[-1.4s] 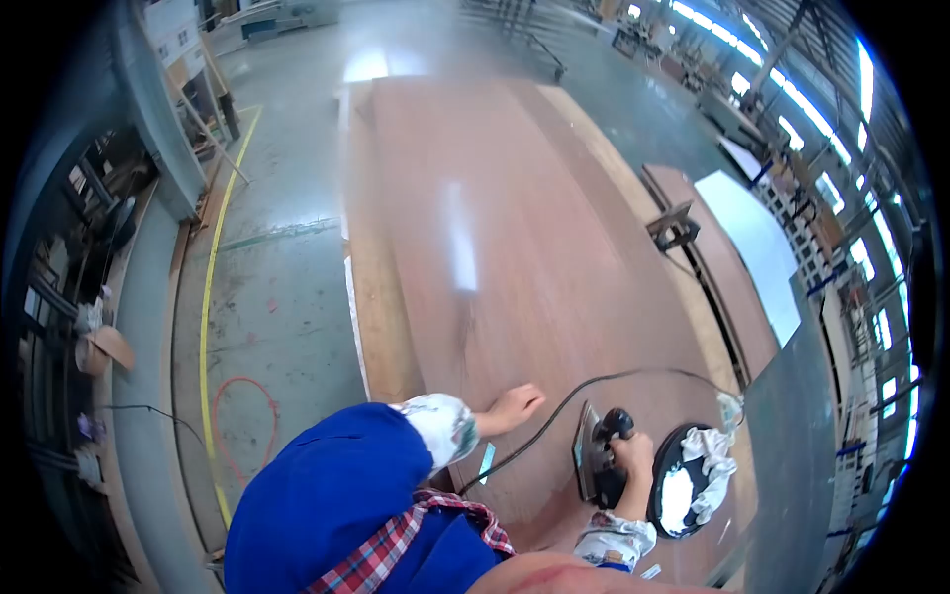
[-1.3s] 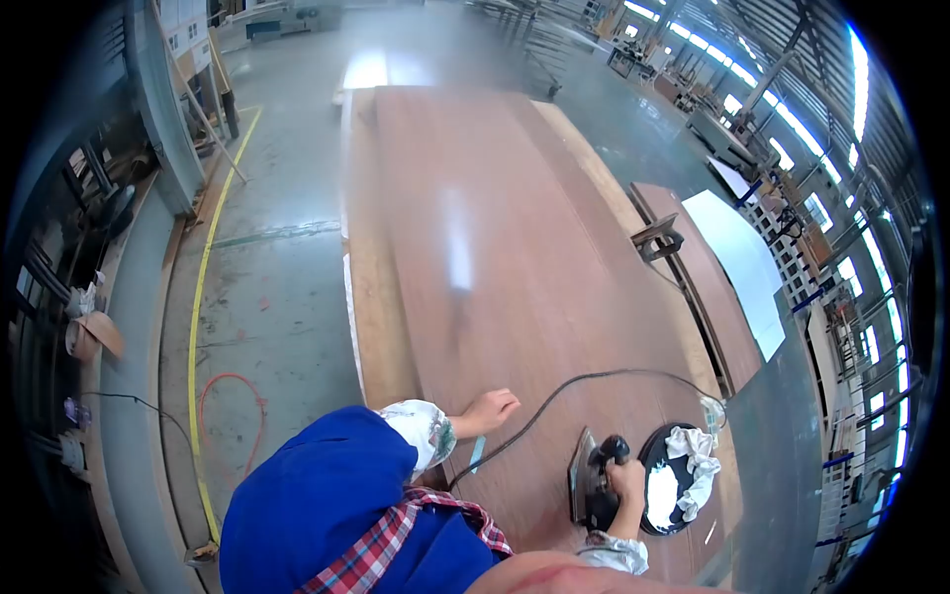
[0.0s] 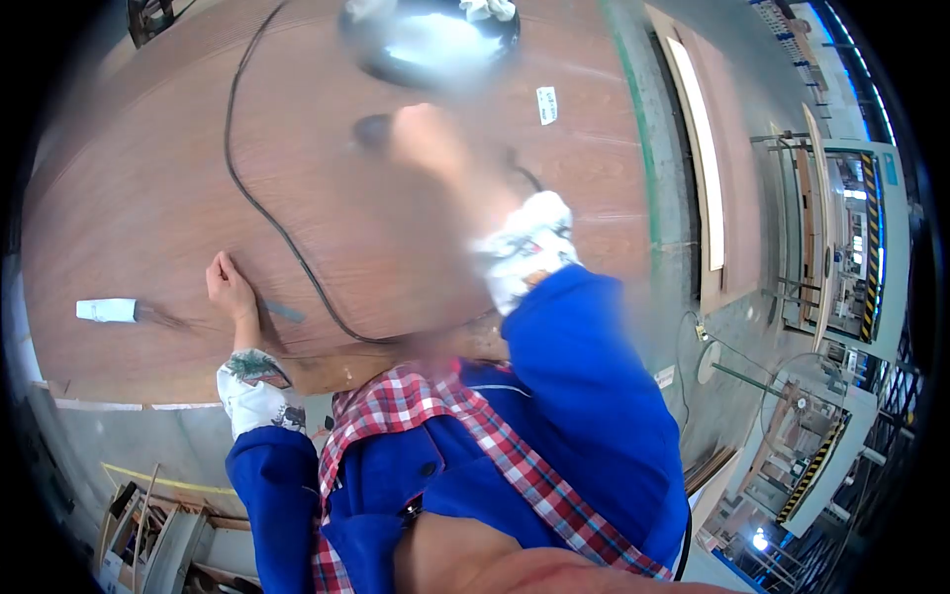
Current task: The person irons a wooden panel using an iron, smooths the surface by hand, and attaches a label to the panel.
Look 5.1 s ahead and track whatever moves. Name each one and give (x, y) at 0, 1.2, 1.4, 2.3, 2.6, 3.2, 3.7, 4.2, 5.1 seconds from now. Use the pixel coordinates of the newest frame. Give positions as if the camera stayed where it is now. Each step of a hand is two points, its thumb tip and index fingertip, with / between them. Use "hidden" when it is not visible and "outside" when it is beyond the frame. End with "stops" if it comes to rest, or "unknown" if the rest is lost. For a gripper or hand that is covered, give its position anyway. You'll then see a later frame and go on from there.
corded electric iron: (408, 156) (540, 255) (536, 248) (530, 255) (524, 248) (497, 231) stops
left hand: (227, 253)/(227, 251) (411, 201)/(395, 200) (404, 208)/(382, 204) (383, 216)/(349, 230) (395, 204)/(359, 221) (402, 199)/(372, 218) (407, 198)/(380, 215) (420, 190)/(391, 204) (398, 213)/(388, 220)
right hand: (406, 151)/(413, 137) (563, 277)/(570, 261) (563, 279)/(568, 259) (562, 292)/(566, 267) (553, 289)/(561, 264) (540, 278)/(536, 231) (529, 273)/(531, 230) (536, 255)/(533, 217) (537, 258)/(539, 226)

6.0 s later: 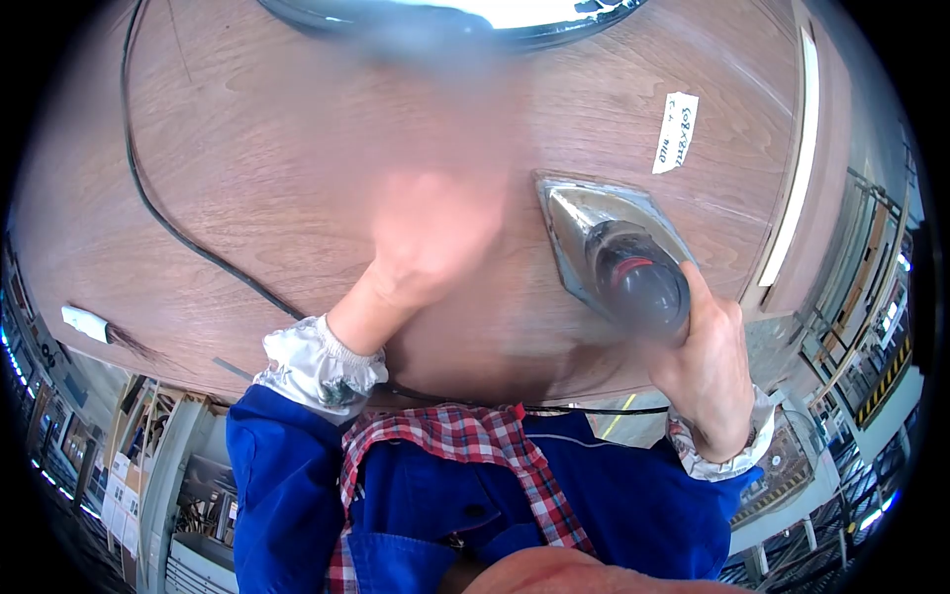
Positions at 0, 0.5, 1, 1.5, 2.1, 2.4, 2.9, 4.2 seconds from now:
corded electric iron: (615, 252) (609, 241) (607, 224) (614, 241) (462, 166) (328, 163) (139, 225) (521, 252)
left hand: (480, 190)/(473, 219) (482, 183)/(474, 213) (343, 192)/(334, 226) (266, 195)/(264, 196) (243, 214)/(249, 196) (276, 196)/(282, 189) (194, 215)/(186, 217) (177, 228)/(182, 225)
right hand: (658, 325)/(667, 280) (646, 311)/(658, 263) (647, 296)/(658, 249) (650, 293)/(658, 256) (526, 202)/(528, 172) (390, 159)/(408, 136) (187, 160)/(199, 131) (576, 170)/(582, 120)

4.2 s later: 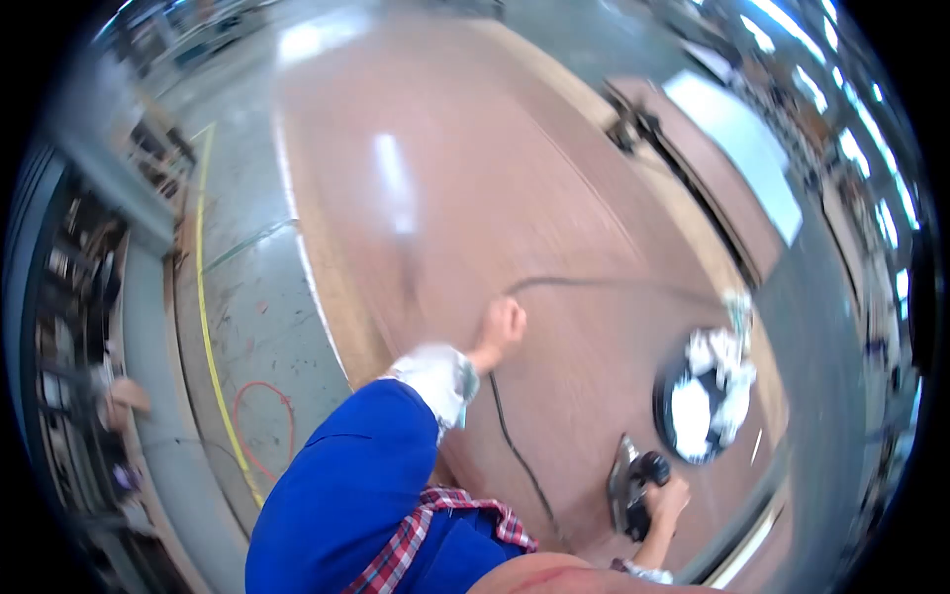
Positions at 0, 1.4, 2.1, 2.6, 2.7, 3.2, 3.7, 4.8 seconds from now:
corded electric iron: (634, 487) (642, 544) (640, 565) (671, 564) stops
small flat metal blade: (503, 391) (503, 391) hidden hidden hidden (672, 482) hidden (647, 454)
left hand: (522, 312)/(517, 312) (525, 291)/(518, 287) (476, 381)/(483, 384) (511, 426)/(522, 428) (536, 447)/(544, 449) (546, 342)/(548, 324) (530, 334)/(530, 319) (523, 342)/(528, 322)
right hand: (653, 481)/(664, 469) (664, 543)/(665, 549) (622, 568)/(618, 576) (559, 498)/(570, 499) (540, 470)/(551, 469) (653, 490)/(658, 488) (627, 468)/(628, 465) (624, 469)/(624, 470)

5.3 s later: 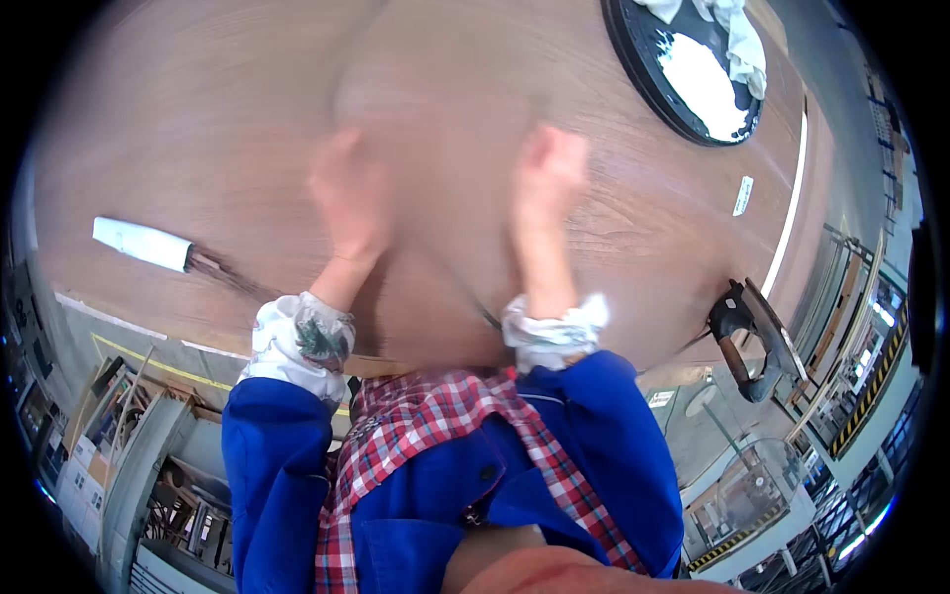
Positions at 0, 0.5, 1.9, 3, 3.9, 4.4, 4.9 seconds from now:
corded electric iron: (751, 339) (751, 339) (751, 339) (751, 339) (751, 339) (751, 339) (678, 324)
small flat metal blade: (537, 111) hidden (626, 142) hidden (546, 245) stops
left hand: (374, 165)/(357, 136) (361, 169)/(345, 133) (343, 159)/(326, 132) (341, 147)/(313, 133) (352, 179)/(343, 164) (446, 266)/(439, 244) (347, 387)/(346, 383)
right hand: (554, 138)/(556, 136) (418, 116)/(420, 112) (624, 165)/(629, 162) (698, 214)/(698, 214) (652, 328)/(645, 322) (702, 330)/(705, 318) (643, 329)/(667, 296)

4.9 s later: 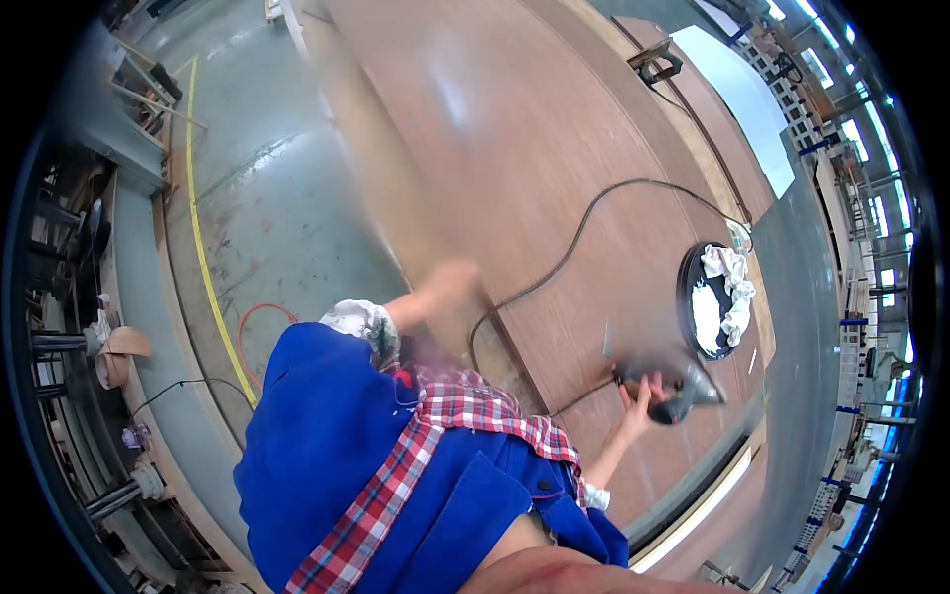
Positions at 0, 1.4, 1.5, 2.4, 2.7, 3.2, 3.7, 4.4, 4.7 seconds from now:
corded electric iron: (665, 389) (677, 243) stops
paper-wrapped bundle of veneer strips: (451, 95) (477, 148) (478, 172) (553, 352) (554, 346) (551, 359) (560, 371) stops
left hand: (481, 273)/(469, 275) (508, 198)/(514, 198) (520, 222)/(526, 220) (573, 356)/(573, 353) (572, 350)/(569, 346) (565, 365)/(565, 363) (574, 380)/(574, 378) stops
right hand: (646, 384)/(661, 378) (599, 384)/(607, 375) (596, 382)/(600, 374) (656, 415)/(635, 404) (639, 418)/(631, 411) (642, 430)/(650, 422) (610, 399)/(607, 399) (621, 401)/(613, 397) (638, 405)/(626, 402)

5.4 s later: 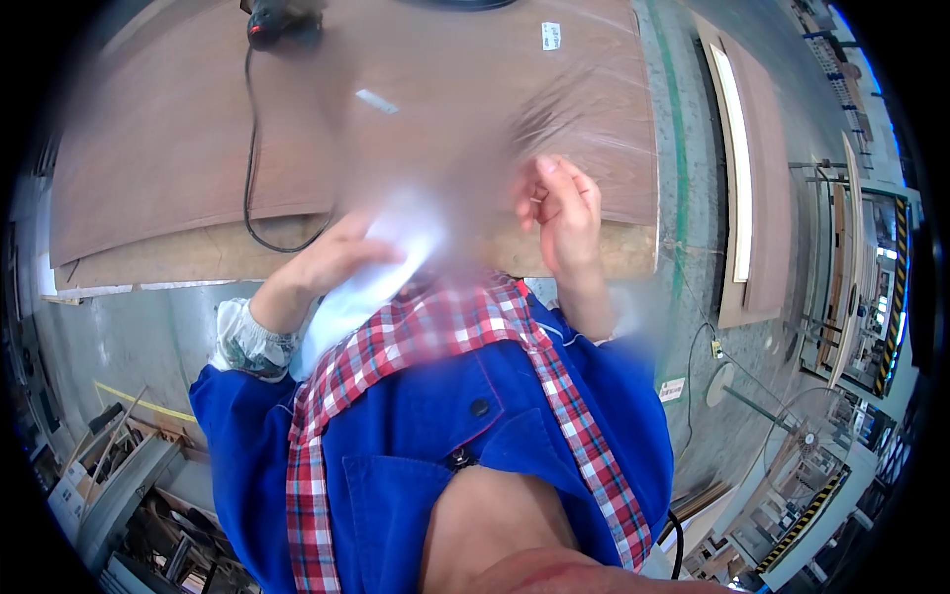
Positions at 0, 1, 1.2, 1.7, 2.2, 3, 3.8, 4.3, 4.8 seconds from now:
paper-wrapped bundle of veneer strips: (378, 267) (369, 271) (323, 262) (183, 239) (120, 235) stops
single thin veneer sliver: hidden (595, 156) (624, 144) hidden hidden hidden (404, 136) (419, 171) hidden
left hand: (405, 253)/(415, 239) (389, 250)/(402, 238) (340, 237)/(348, 227) (180, 203)/(178, 191) (319, 92)/(327, 65) (418, 215)/(434, 196) (376, 161)/(399, 152) (390, 194)/(408, 181) (375, 184)/(397, 174)
right hand: (543, 160)/(521, 167) (629, 148)/(618, 148) (671, 150)/(660, 150) (714, 144)/(701, 141) (698, 103)/(680, 105) (636, 32)/(625, 37) outside (447, 5)/outside (446, 44)/(412, 27)

